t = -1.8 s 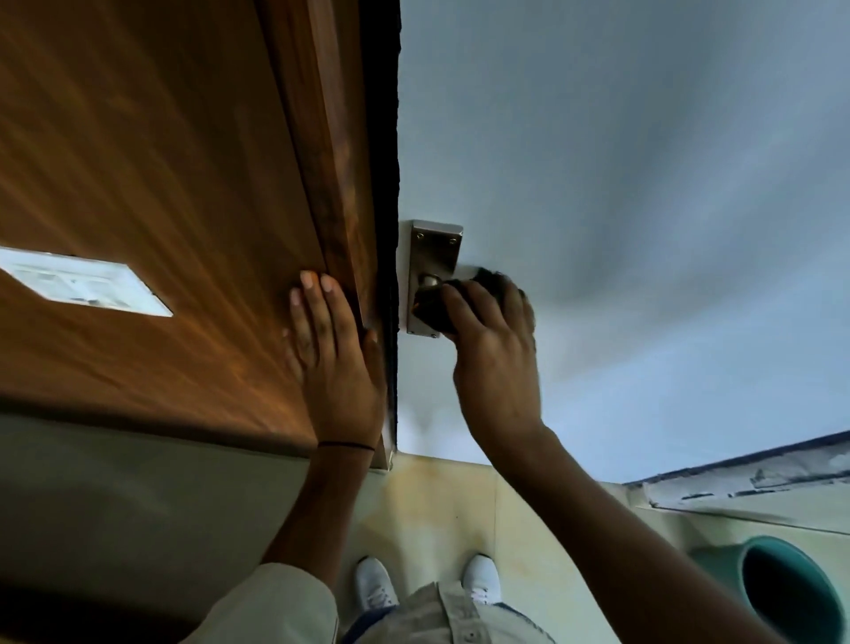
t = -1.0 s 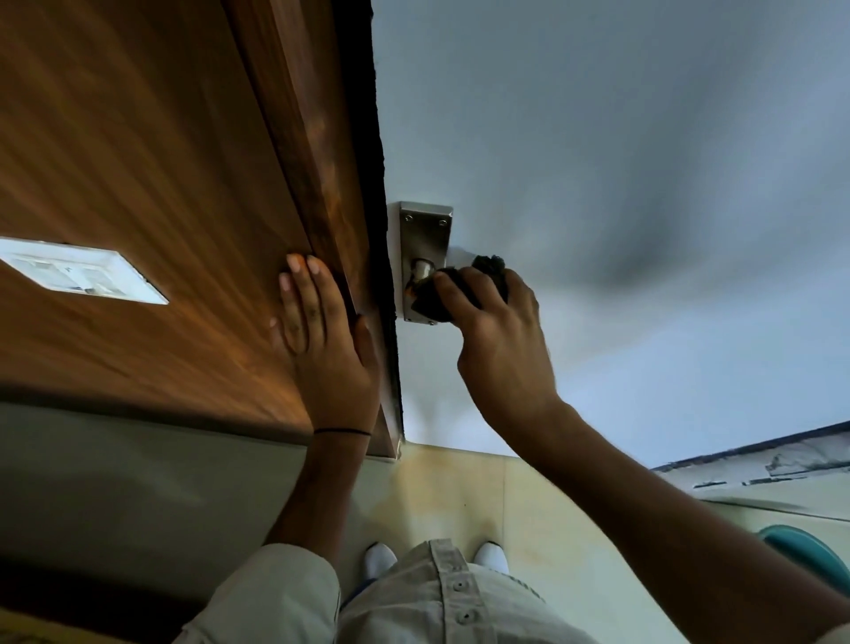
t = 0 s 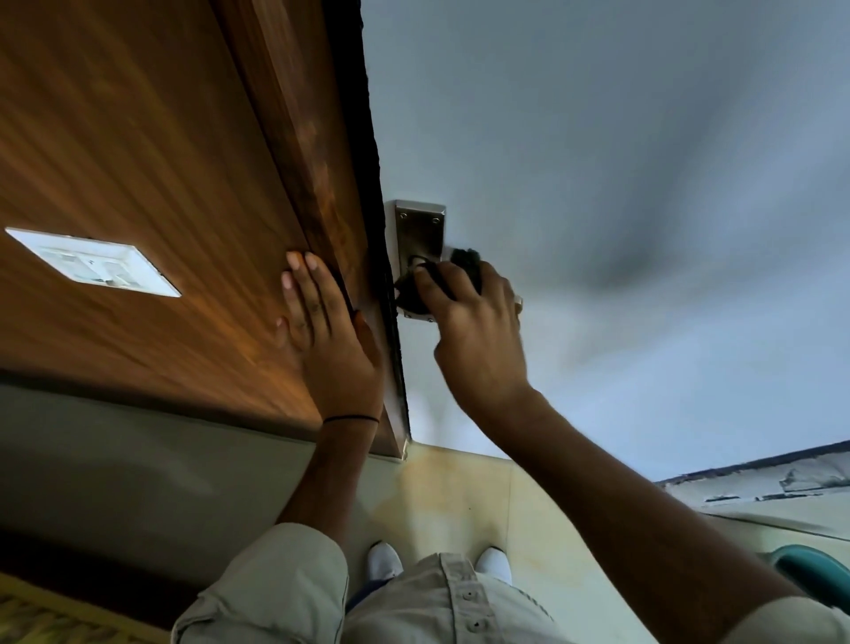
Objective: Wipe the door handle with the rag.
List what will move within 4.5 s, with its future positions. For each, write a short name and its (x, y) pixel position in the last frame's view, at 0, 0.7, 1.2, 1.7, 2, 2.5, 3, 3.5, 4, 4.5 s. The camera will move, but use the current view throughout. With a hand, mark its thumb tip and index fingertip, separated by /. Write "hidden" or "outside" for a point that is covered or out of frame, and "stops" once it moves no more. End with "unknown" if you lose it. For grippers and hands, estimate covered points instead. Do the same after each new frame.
dark brown rag: (436, 281) (505, 301) (458, 341) (413, 336) (432, 339) (462, 344) (510, 345) (416, 280) stops
left hand: (356, 309)/(301, 265) (360, 309)/(302, 265) (347, 311)/(303, 259) (336, 334)/(304, 264) (337, 336)/(304, 262) (338, 336)/(302, 267) (343, 334)/(300, 267) (338, 326)/(302, 264) (332, 324)/(305, 265) (331, 325)/(307, 264)
right hand: (466, 317)/(436, 276) (530, 337)/(497, 289) (474, 327)/(457, 307) (426, 329)/(413, 303) (438, 331)/(428, 301) (474, 331)/(463, 299) (522, 329)/(507, 299) (445, 300)/(403, 275) (445, 295)/(401, 284) (445, 300)/(396, 289)

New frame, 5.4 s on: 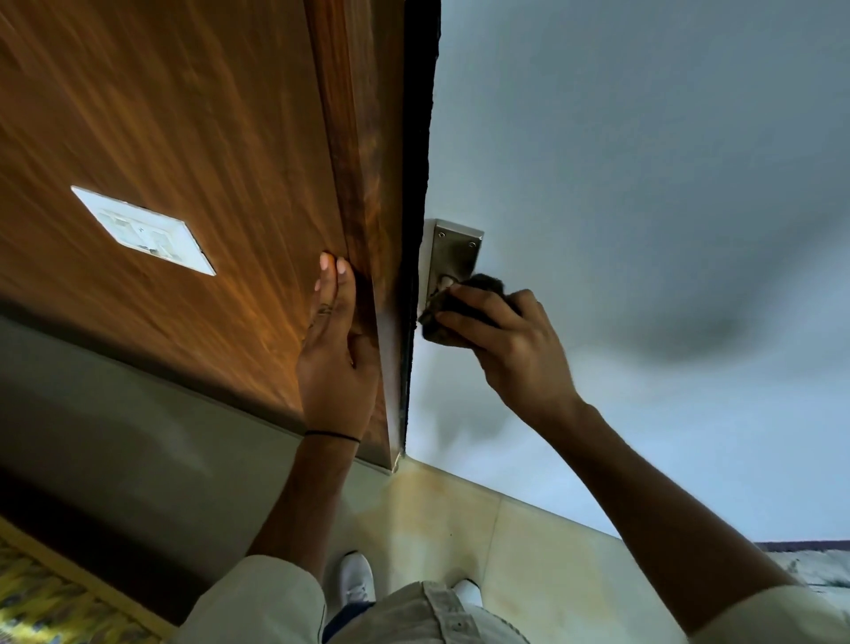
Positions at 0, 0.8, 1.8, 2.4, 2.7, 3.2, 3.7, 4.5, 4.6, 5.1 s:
dark brown rag: (460, 309) (524, 358) (438, 340) (439, 363) (488, 378) (485, 371) (434, 381) (460, 298) (445, 291) (516, 327)
left hand: (346, 328)/(340, 268) (355, 331)/(338, 271) (350, 337)/(338, 271) (339, 336)/(340, 271) (339, 339)/(334, 278) (452, 350)/(460, 333) (427, 363)/(424, 357) (444, 280)/(409, 307) (414, 275)/(389, 299) (478, 321)/(470, 335)
right hand: (478, 324)/(446, 309) (547, 340)/(526, 321) (445, 323)/(437, 307) (443, 348)/(436, 334) (475, 369)/(481, 341) (511, 377)/(540, 297) (541, 324)/(532, 293) (563, 302)/(533, 315) (574, 302)/(544, 320) (562, 309)/(549, 337)

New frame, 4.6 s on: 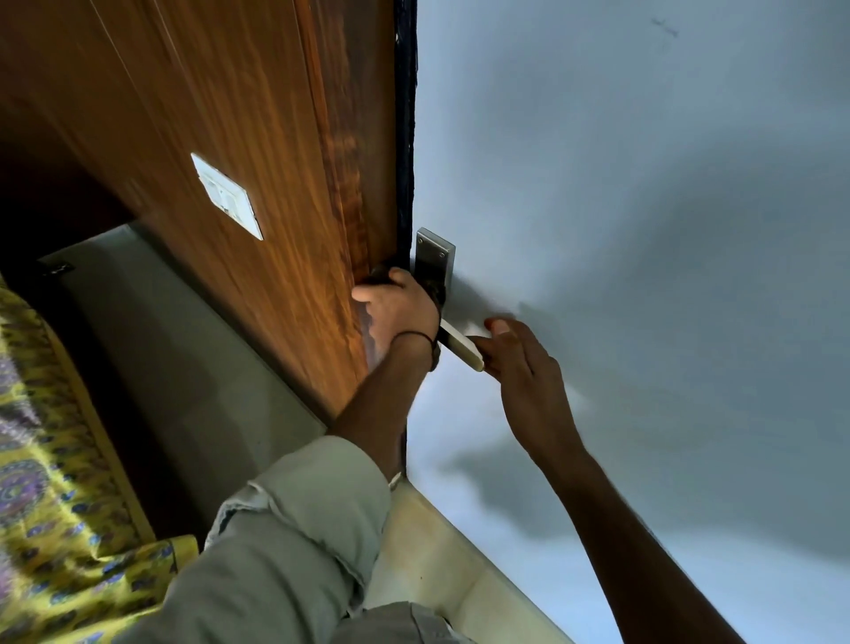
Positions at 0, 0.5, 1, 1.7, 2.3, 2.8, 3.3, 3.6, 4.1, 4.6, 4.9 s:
dark brown rag: (418, 295) (470, 345) (430, 312) (469, 333) (461, 326) (463, 340) (437, 322) (484, 359) (428, 329) (435, 341) (444, 349)
left hand: (389, 270)/(370, 289) (426, 322)/(430, 341) (378, 294)/(382, 296) (441, 295)/(422, 321) (413, 306)/(420, 324) (435, 292)/(412, 319) (391, 276)/(401, 301) (452, 309)/(455, 332) (395, 287)/(404, 308) (409, 284)/(413, 294) (410, 293)/(413, 290)
right hand: (503, 323)/(475, 333) (500, 332)/(483, 356) (501, 327)/(475, 342) (513, 330)/(480, 336) (514, 330)/(476, 339) (563, 341)/(530, 332) (531, 349)/(499, 352) (539, 341)/(518, 330) (432, 335)/(449, 320) (446, 341)/(460, 334) (459, 351)/(473, 341)

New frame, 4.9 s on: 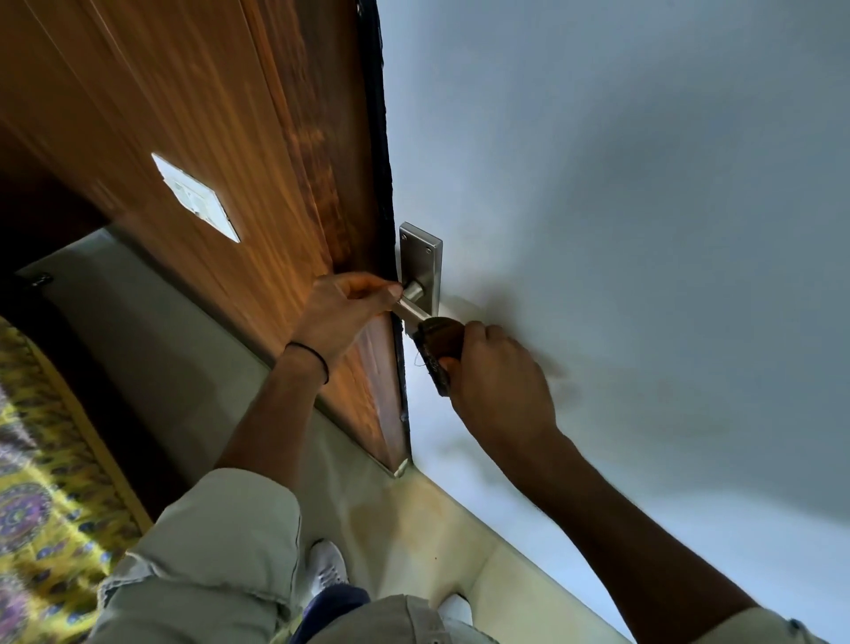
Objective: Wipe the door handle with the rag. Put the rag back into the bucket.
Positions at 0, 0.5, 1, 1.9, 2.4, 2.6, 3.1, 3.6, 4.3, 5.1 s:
dark brown rag: (440, 348) (409, 321) (465, 393) (417, 352) (479, 463) (481, 533) outside outside outside outside
left hand: (400, 291)/(403, 288) (400, 287)/(405, 287) (396, 291)/(401, 287) (393, 286)/(398, 295) (374, 341)/(391, 344) (470, 453)/(472, 460) outside outside outside outside
right hand: (455, 349)/(469, 337) (417, 330)/(429, 311) (480, 372)/(458, 367) (411, 367)/(422, 332) (477, 483)/(480, 445) (502, 551)/(495, 524) outside outside outside outside

